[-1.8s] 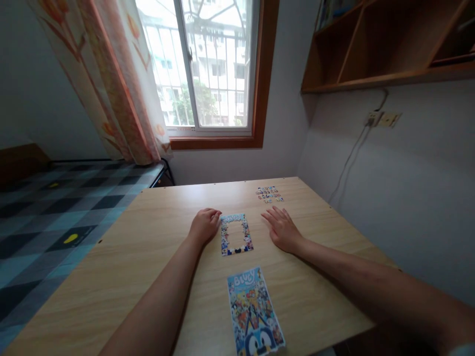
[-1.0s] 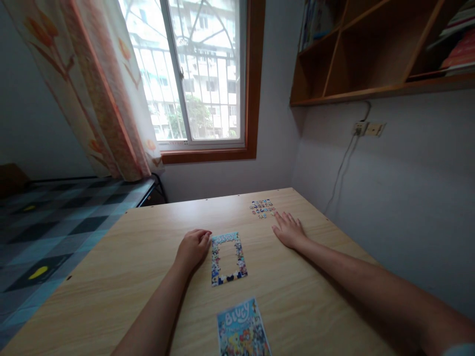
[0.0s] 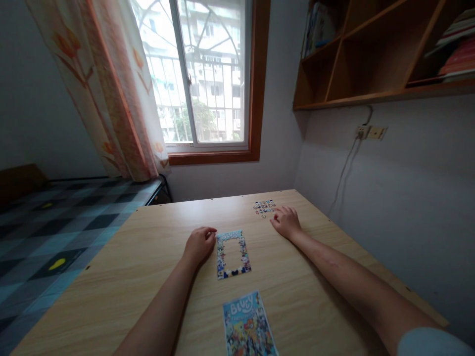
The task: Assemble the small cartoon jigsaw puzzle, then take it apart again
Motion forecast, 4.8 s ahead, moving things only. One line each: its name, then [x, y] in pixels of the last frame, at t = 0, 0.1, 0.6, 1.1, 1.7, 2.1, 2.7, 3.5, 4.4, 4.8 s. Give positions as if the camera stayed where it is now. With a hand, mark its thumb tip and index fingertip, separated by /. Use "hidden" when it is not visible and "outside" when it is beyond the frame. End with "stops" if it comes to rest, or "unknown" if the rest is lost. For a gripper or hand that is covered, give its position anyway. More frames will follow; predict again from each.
small light-blue jigsaw piece: [272, 219] [271, 219] [270, 226] [237, 236] [226, 239] stops
left hand: [213, 234]/[217, 233] [213, 234]/[217, 233] [213, 234]/[217, 233] [214, 237]/[218, 235] [218, 239]/[222, 239] [220, 241]/[224, 241] stops
right hand: [272, 219]/[274, 220] [272, 219]/[274, 221] [273, 226]/[274, 226] [239, 236]/[238, 236] [229, 240]/[226, 239] [233, 240]/[228, 241] [233, 241]/[228, 243] [232, 241]/[227, 243] [231, 240]/[227, 242] [237, 229]/[233, 228]

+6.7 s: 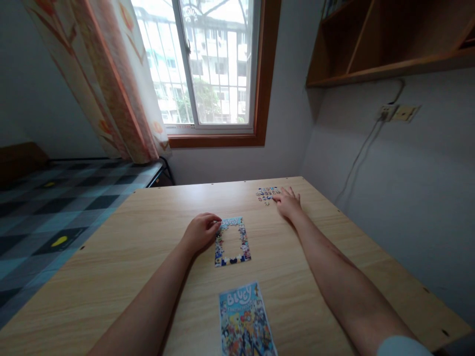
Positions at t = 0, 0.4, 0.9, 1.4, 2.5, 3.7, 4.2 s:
small light-blue jigsaw piece: [272, 198] [275, 203] [277, 211] [277, 214] [230, 226] [227, 229] [227, 230]
right hand: [277, 201]/[272, 197] [279, 206]/[274, 206] [281, 211]/[274, 206] [282, 217]/[277, 215] [233, 229]/[230, 227] stops

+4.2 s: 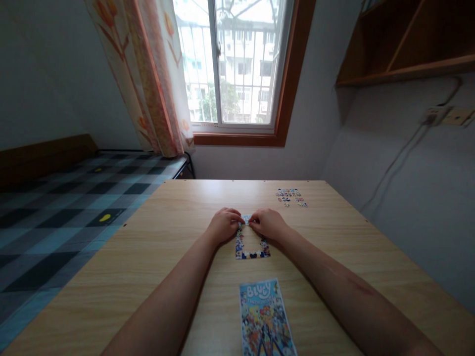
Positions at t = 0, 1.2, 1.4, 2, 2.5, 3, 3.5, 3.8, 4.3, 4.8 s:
left hand: [235, 222]/[244, 224] [237, 221]/[246, 220] [240, 225]/[251, 223] [242, 225]/[251, 224] [241, 220]/[248, 218] [235, 214]/[240, 212] stops
right hand: [251, 223]/[249, 224] [263, 210]/[260, 212] [261, 212]/[260, 213] [258, 217]/[259, 216] [258, 214]/[257, 215] [283, 190]/[278, 189] [327, 200]/[325, 192] [324, 199]/[320, 192] [322, 201]/[317, 194] [322, 201]/[317, 194]

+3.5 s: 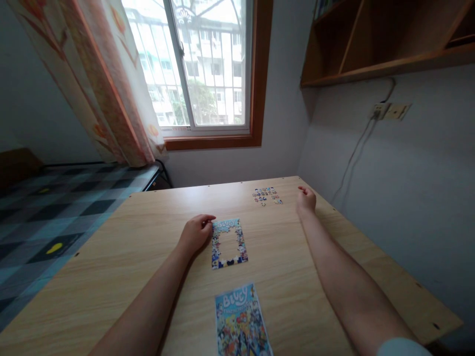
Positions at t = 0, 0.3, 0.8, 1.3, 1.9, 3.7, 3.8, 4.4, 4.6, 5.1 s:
small multicolored jigsaw piece: [260, 190] [260, 190] [260, 190] [260, 190] [260, 190] hidden [258, 188] [236, 212] [232, 225] [231, 230]
left hand: [210, 223]/[216, 220] [210, 223]/[215, 219] [210, 223]/[216, 220] [210, 223]/[215, 220] [210, 224]/[215, 221] [206, 225]/[214, 222] [206, 225]/[214, 222] [210, 226]/[217, 224] [215, 229]/[223, 226] [219, 233]/[226, 233]

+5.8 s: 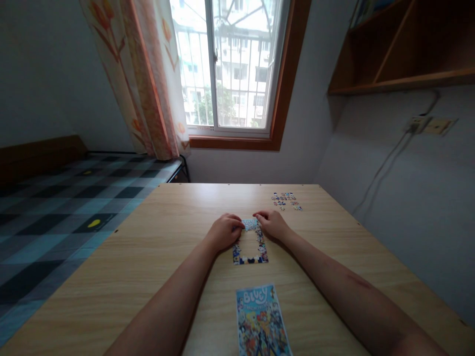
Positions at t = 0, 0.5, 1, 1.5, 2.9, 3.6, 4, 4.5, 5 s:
right hand: [256, 217]/[252, 219] [252, 228]/[249, 227] [252, 229]/[249, 228] [253, 228]/[252, 229] [251, 225]/[248, 226] [256, 220]/[251, 212] [258, 223]/[251, 214] stops

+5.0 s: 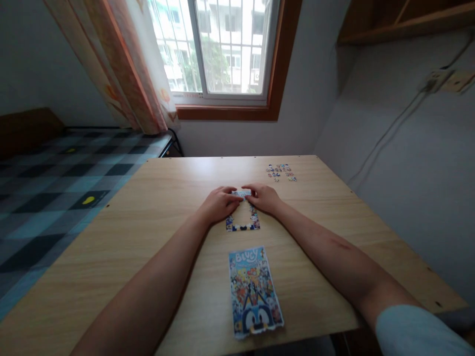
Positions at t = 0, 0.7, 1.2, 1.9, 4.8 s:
left hand: [237, 204]/[243, 201] [238, 204]/[243, 201] [223, 189]/[225, 181] [209, 180]/[207, 183] [210, 183]/[209, 186]
right hand: [247, 198]/[242, 189] [248, 198]/[243, 191] [249, 191]/[242, 191] [309, 162]/[305, 157] unknown

